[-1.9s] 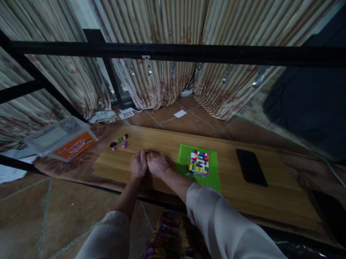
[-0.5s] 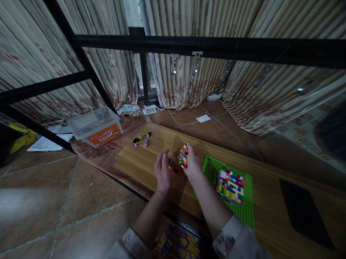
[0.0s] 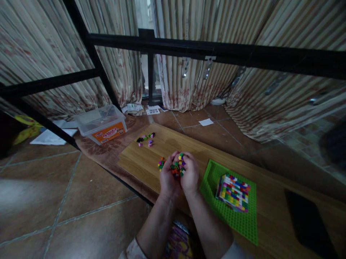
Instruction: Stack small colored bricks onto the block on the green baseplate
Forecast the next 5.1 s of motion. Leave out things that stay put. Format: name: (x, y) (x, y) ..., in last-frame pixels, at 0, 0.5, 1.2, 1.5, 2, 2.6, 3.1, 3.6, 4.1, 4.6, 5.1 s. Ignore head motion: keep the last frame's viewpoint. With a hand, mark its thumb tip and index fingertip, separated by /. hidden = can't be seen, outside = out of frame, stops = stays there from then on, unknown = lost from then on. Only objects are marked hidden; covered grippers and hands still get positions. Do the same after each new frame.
handful of small colored bricks: (178, 165) (170, 174) (157, 189) (164, 196) (174, 189) (166, 192) (159, 198) (164, 211) (170, 229) (195, 250) (201, 221)
left hand: (172, 157)/(176, 153) (163, 166)/(165, 160) (154, 181)/(155, 176) (162, 187)/(164, 182) (171, 180)/(174, 175) (167, 179)/(171, 174) (158, 185)/(159, 189) (162, 195)/(164, 195) (176, 209)/(178, 208) (199, 226)/(200, 234) (200, 208)/(204, 221)
right hand: (184, 157)/(179, 160) (163, 172)/(159, 170) (186, 169)/(187, 170) (186, 167)/(187, 168) (184, 170)/(183, 172) (168, 187)/(161, 184) (186, 179)/(186, 179) (183, 190)/(179, 191) (176, 233)/(169, 234) outside outside/(283, 257)

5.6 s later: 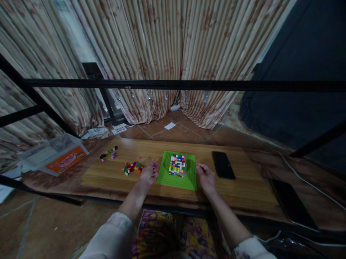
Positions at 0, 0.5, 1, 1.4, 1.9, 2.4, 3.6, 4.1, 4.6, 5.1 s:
handful of small colored bricks: (155, 170) (160, 176) (159, 173) (159, 173) (159, 173) (159, 173) (159, 175) (158, 174) (157, 174) (163, 182)
small pink brick: (195, 180) (191, 170) (187, 161) (188, 159) (190, 163) (188, 159) (181, 160) (182, 160) (182, 159) hidden
left hand: (155, 159)/(155, 165) (161, 164)/(161, 172) (160, 164)/(160, 172) (160, 164)/(160, 172) (160, 165)/(160, 172) (160, 165)/(160, 172) (159, 165)/(160, 173) (159, 165)/(160, 172) (157, 165)/(158, 171) (162, 173)/(163, 172)
right hand: (197, 166)/(195, 166) (188, 162)/(187, 162) (190, 158)/(190, 158) (190, 160)/(189, 158) (191, 159)/(193, 157) (190, 159)/(190, 157) (182, 161)/(181, 160) (182, 162)/(183, 158) (184, 161)/(186, 156) (172, 185)/(169, 182)

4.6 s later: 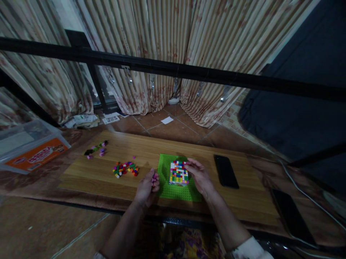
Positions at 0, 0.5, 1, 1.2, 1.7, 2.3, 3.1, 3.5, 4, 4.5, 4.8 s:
handful of small colored bricks: (155, 180) (163, 192) (168, 198) (168, 200) (171, 205) (175, 206) (166, 208) (166, 208) (167, 207) (175, 207) (176, 207)
small pink brick: hidden hidden hidden hidden (175, 195) (179, 197) (182, 163) (182, 164) (184, 164) hidden hidden
left hand: (155, 169)/(156, 176) (161, 180)/(162, 179) (166, 185)/(169, 182) (168, 186)/(172, 184) (173, 191)/(175, 198) (180, 192)/(179, 202) (171, 195)/(172, 202) (170, 195)/(171, 202) (171, 193)/(173, 200) (181, 193)/(180, 201) (182, 192)/(181, 202)
right hand: (187, 166)/(189, 160) (176, 200)/(171, 196) (180, 195)/(173, 184) (180, 195)/(172, 189) (180, 195)/(174, 194) (181, 195)/(180, 197) (184, 165)/(182, 164) (182, 165)/(184, 163) (183, 166)/(186, 161) (183, 198)/(180, 197) (184, 197)/(180, 197)

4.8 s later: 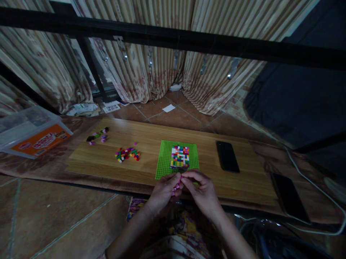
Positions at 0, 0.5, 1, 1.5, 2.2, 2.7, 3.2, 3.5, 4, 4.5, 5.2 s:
handful of small colored bricks: (176, 188) (172, 189) (170, 188) (170, 187) (169, 187) (171, 184) (173, 193) (171, 195) (171, 199) (170, 192) (161, 188)
small pink brick: (181, 178) (188, 150) (187, 149) (185, 148) (185, 148) hidden hidden hidden hidden hidden hidden
left hand: (182, 174)/(181, 183) (177, 177)/(179, 183) (176, 177)/(178, 182) (175, 176)/(177, 182) (174, 175)/(177, 180) (174, 173)/(179, 179) (178, 179)/(177, 189) (178, 185)/(177, 190) (179, 186)/(179, 191) (179, 180)/(179, 186) (167, 177)/(172, 179)
right hand: (184, 179)/(181, 179) (190, 153)/(188, 153) (187, 152)/(190, 149) (187, 153)/(187, 148) (186, 153)/(185, 148) (189, 168)/(185, 166) (176, 185)/(174, 190) (177, 186)/(177, 193) (180, 185)/(179, 187) (180, 182)/(177, 181) (181, 150)/(178, 150)

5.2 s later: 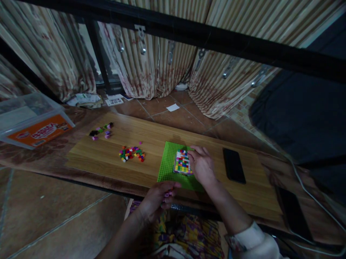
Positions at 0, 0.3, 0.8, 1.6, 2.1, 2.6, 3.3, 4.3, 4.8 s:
handful of small colored bricks: (168, 194) (168, 193) (167, 194) (161, 188) (167, 189) (170, 191) (170, 189) hidden hidden
small pink brick: hidden hidden hidden hidden hidden hidden (183, 180) (207, 166) (191, 156)
left hand: (175, 184)/(179, 186) (175, 184)/(179, 186) (174, 182)/(178, 185) (163, 176)/(166, 173) (168, 177)/(173, 171) (171, 180)/(176, 172) (168, 179)/(171, 174) (181, 219)/(179, 230) (177, 224)/(182, 226)
right hand: (190, 155)/(186, 154) (191, 155)/(188, 152) (188, 152)/(186, 150) (192, 167)/(189, 164) (180, 190)/(173, 183) (178, 188)/(175, 186) (185, 181)/(186, 182) (208, 169)/(205, 165) (194, 158)/(187, 157)

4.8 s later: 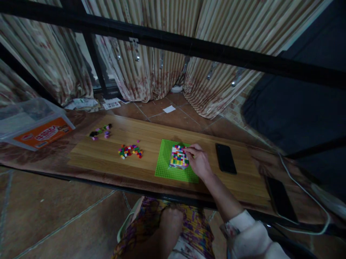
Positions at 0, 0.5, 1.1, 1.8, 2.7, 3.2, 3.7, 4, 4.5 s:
handful of small colored bricks: hidden hidden hidden (172, 181) hidden hidden hidden (161, 184) (168, 181)
small pink brick: hidden hidden hidden (180, 171) (187, 152) (187, 149) (187, 151) hidden hidden
left hand: (174, 214)/(179, 217) (178, 217)/(182, 218) (181, 209)/(181, 216) (181, 170)/(182, 172) (171, 173)/(174, 176) (170, 173)/(172, 177) (171, 175)/(173, 178) (166, 172)/(168, 172) (167, 171)/(171, 167)
right hand: (187, 152)/(181, 151) (188, 151)/(186, 148) (185, 149)/(185, 147) (187, 170)/(184, 166) (188, 154)/(187, 153) (187, 152)/(188, 149) (187, 153)/(189, 151) (194, 160)/(193, 161) (179, 184)/(173, 179)

